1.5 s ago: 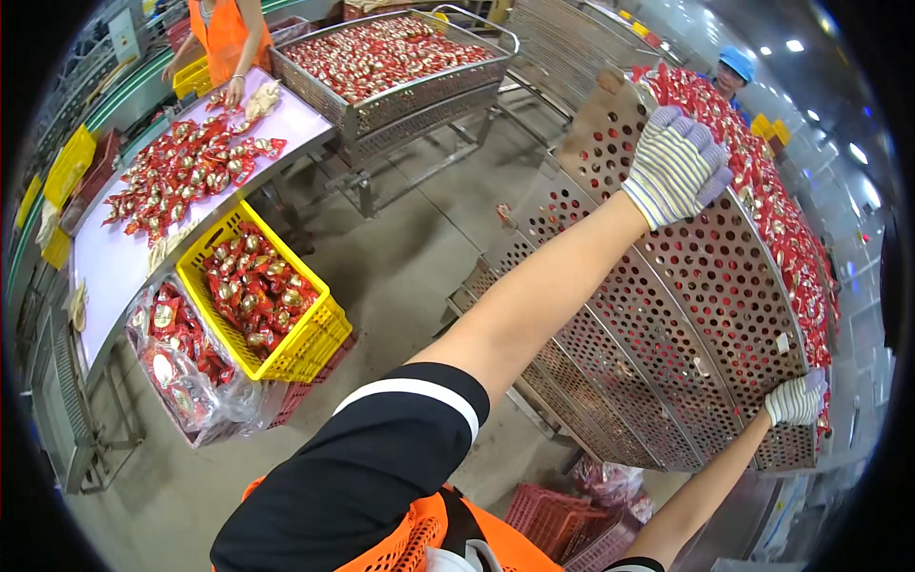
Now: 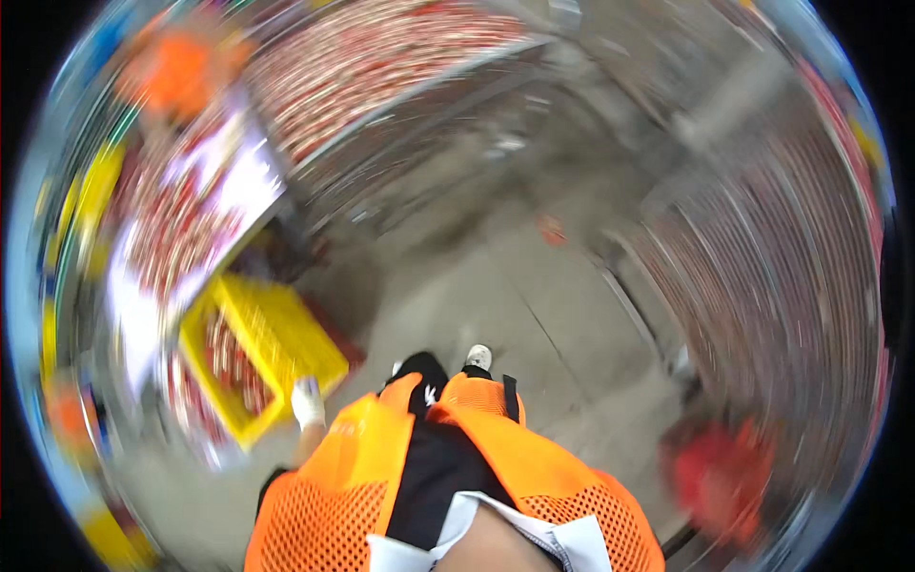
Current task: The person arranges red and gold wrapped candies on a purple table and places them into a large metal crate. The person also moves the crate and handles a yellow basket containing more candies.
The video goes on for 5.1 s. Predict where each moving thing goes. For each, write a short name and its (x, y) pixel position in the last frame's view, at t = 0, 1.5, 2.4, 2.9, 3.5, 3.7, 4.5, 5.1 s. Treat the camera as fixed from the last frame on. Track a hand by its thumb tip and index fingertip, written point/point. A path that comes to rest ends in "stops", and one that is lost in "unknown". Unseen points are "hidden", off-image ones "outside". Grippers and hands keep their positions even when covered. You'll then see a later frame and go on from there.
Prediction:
red and gold wrapped candy: hidden (220, 259) (229, 251) (210, 280) (218, 267) (212, 283) (212, 283) (187, 275)
red and gold wrapped candy: hidden (179, 248) (179, 248) (178, 247) (230, 243) (213, 266) stops
red and gold wrapped candy: hidden (188, 215) (188, 215) (188, 215) (188, 215) (189, 215) (248, 200) (228, 228)
left hand: (313, 382)/(310, 383) (195, 274)/(190, 286) (207, 288)/(205, 282) (192, 307)/(181, 303) (223, 264)/(225, 261) (187, 264)/(186, 263) (247, 245)/(247, 230) (203, 283)/(194, 275)
right hand: (528, 431)/(528, 430) (214, 257)/(211, 262) (233, 253)/(248, 240) (190, 253)/(198, 240) (246, 255)/(245, 250) (197, 231)/(202, 226) (258, 217)/(241, 204) (220, 234)/(224, 221)

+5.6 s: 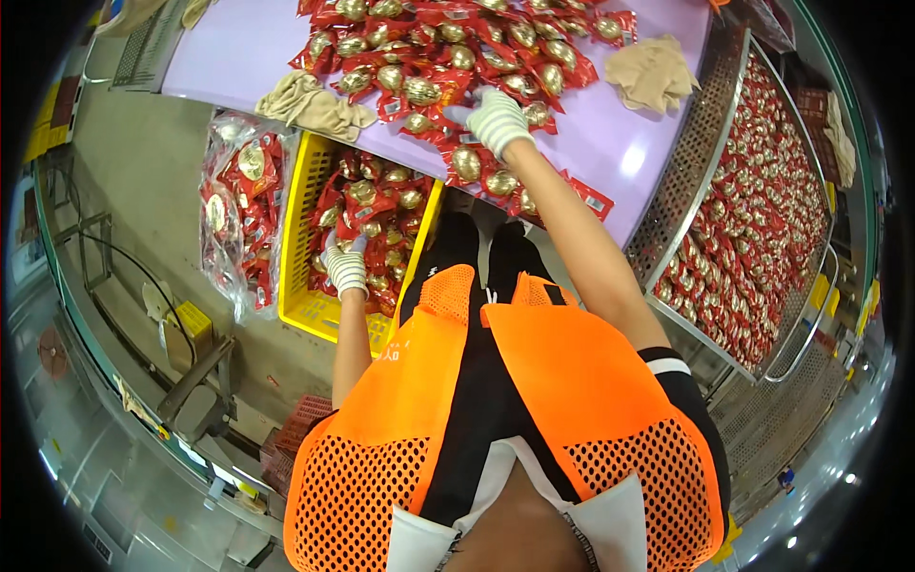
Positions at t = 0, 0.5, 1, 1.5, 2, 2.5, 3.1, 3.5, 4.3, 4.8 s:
bunch of red and gold wrapped candies: (503, 182) (503, 182) (547, 200) (544, 201) (536, 184) (531, 179) (554, 170) (700, 286) (778, 309) (760, 301)
red and gold wrapped candy: (465, 163) (465, 163) (507, 177) (507, 172) hidden hidden hidden hidden hidden hidden
red and gold wrapped candy: (499, 182) (499, 182) (499, 182) (528, 194) hidden hidden hidden hidden hidden hidden
red and gold wrapped candy: (583, 200) (583, 200) (583, 200) (583, 221) hidden hidden hidden hidden hidden hidden
left hand: (363, 237)/(334, 231) (444, 203)/(439, 175) (468, 176)/(497, 159) (497, 210)/(520, 176) (490, 182)/(519, 159) (487, 179)/(524, 157) (493, 175)/(526, 139) (673, 268)/(706, 263) (767, 302)/(779, 294) (759, 305)/(762, 291)
right hand: (447, 116)/(471, 100) (461, 69)/(475, 70) (617, 226)/(620, 215) (574, 247)/(589, 213) (537, 222)/(558, 192) (547, 212)/(552, 179) (591, 210)/(587, 182) (697, 328)/(723, 307) (775, 332)/(784, 317) (764, 318)/(769, 300)

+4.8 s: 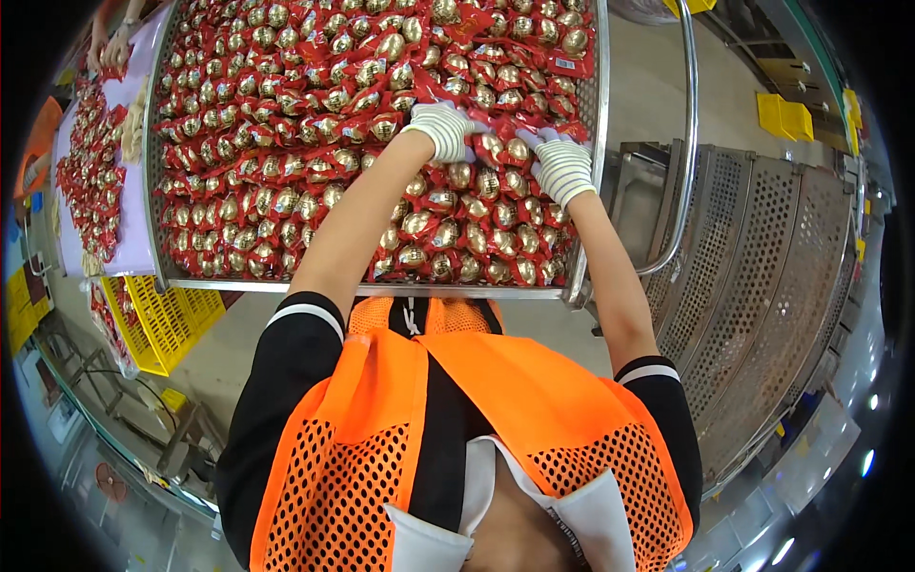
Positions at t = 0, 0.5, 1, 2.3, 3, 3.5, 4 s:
red and gold wrapped candy: hidden hidden hidden (113, 231) (123, 238) (134, 254) (134, 254)
red and gold wrapped candy: hidden hidden hidden hidden (116, 230) (129, 256) (129, 258)
red and gold wrapped candy: hidden hidden hidden (109, 199) (109, 199) (109, 199) (129, 206)
left hand: (472, 157)/(482, 129) (476, 163)/(476, 118) (247, 321)/(245, 310) (131, 305)/(140, 298) (123, 245)/(118, 232) (123, 242)/(116, 231) (121, 239)/(108, 224)
right hand: (538, 168)/(523, 132) (540, 164)/(532, 129) (309, 200)/(304, 188) (123, 255)/(125, 244) (137, 237)/(129, 222) (143, 230)/(148, 222) (143, 214)/(148, 189)

